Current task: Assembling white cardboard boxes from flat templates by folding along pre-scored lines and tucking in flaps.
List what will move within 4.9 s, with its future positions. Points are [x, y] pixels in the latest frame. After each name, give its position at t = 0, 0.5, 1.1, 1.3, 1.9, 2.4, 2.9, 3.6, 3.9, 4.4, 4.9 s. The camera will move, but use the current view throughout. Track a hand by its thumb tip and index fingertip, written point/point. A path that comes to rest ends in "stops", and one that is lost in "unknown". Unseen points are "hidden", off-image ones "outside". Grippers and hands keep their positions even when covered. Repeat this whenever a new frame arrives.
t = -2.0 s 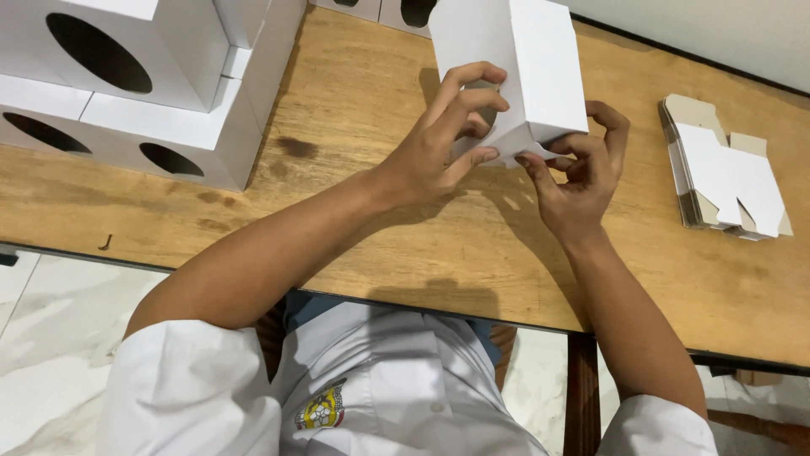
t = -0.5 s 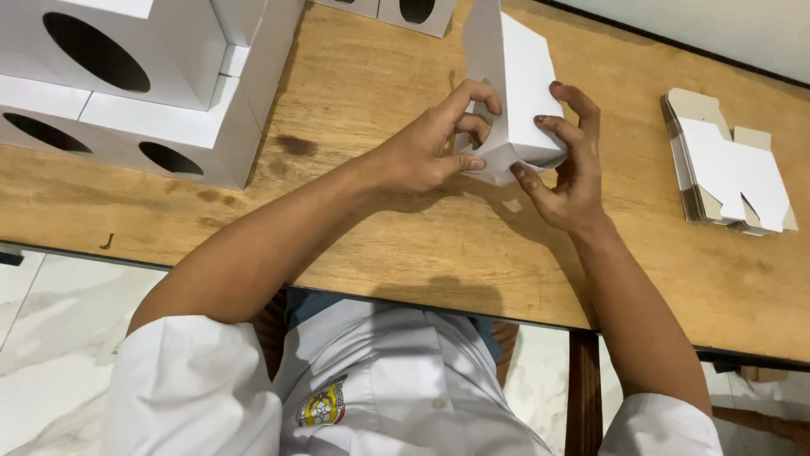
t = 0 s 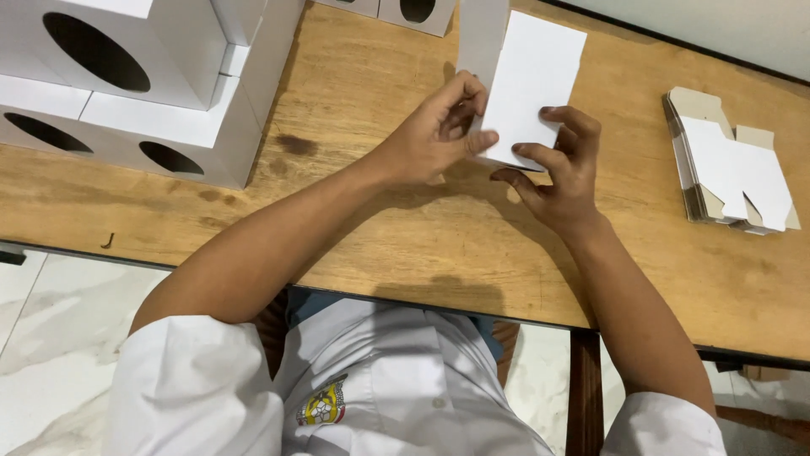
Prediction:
white cardboard box with oval window: [521, 96] [491, 125] [485, 130] [485, 129] [486, 129] [479, 160] [469, 168] [487, 139] [483, 133] [482, 130] [498, 145]
left hand: [498, 135]/[483, 118] [500, 172]/[482, 147] [500, 173]/[475, 154] [499, 173]/[475, 155] [494, 163]/[474, 147] [463, 97]/[473, 117] [467, 89]/[475, 79] [506, 181]/[494, 161] [497, 174]/[491, 168] [495, 166]/[490, 170] [509, 155]/[504, 126]
right hand: [492, 166]/[521, 150] [515, 154]/[530, 131] [515, 143]/[513, 151] [503, 150]/[506, 153] [522, 139]/[520, 148] [574, 159]/[555, 132] [527, 161]/[516, 151] [511, 163]/[518, 157] [509, 157]/[508, 159] [528, 145]/[527, 153] [558, 128]/[562, 125]

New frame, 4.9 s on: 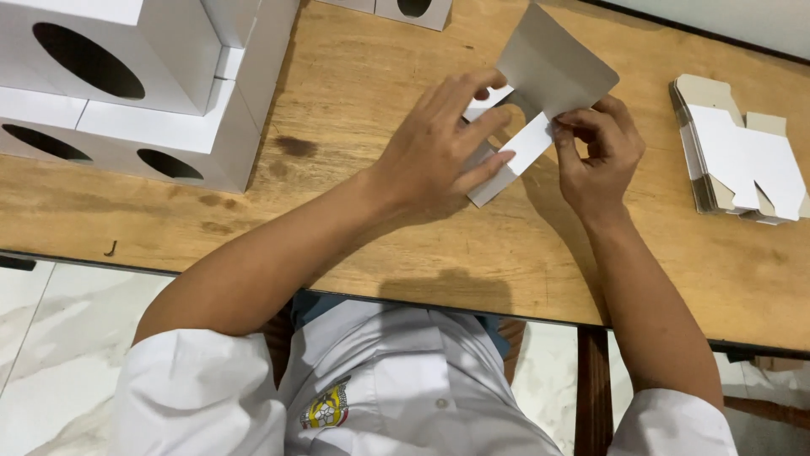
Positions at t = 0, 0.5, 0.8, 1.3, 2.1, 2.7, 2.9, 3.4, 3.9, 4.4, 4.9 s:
white cardboard box with oval window: [499, 142] [492, 149] [495, 156] [497, 161] [494, 164] [498, 146] [500, 132] [487, 111] [376, 27] outside outside
left hand: [511, 153]/[504, 123] [485, 130]/[485, 66] [490, 147]/[492, 73] [482, 173]/[483, 121] [475, 197]/[494, 119] [489, 160]/[490, 127] [482, 134]/[476, 121] [460, 124]/[466, 107] [378, 90]/[375, 20] [359, 46]/outside [401, 45]/outside
right hand: [561, 122]/[565, 119] [548, 128]/[598, 85] [546, 129]/[586, 92] [543, 185]/[547, 135] [515, 176]/[504, 163] [530, 161]/[515, 153] [569, 128]/[549, 116] [527, 143]/[524, 108] [415, 63]/[413, 14] [378, 13]/outside [398, 27]/outside

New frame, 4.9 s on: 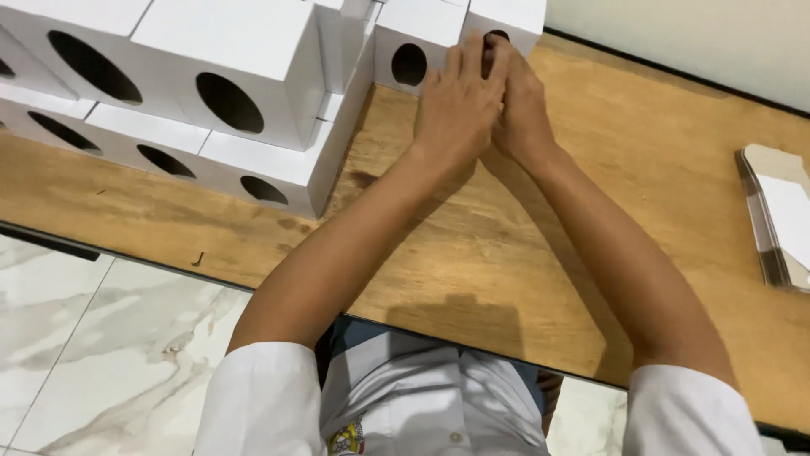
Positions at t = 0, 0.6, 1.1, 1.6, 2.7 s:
white cardboard box template with oval cutout: [787, 215] outside outside outside [604, 160]
left hand: [480, 103]/[501, 49] [697, 287]/[725, 243] [653, 274]/[667, 227] [661, 174]/[630, 112] [555, 121]/[573, 117]
right hand: [481, 89]/[497, 39] [765, 233]/[789, 237] [793, 249]/[793, 251] outside [564, 234]/[608, 150]

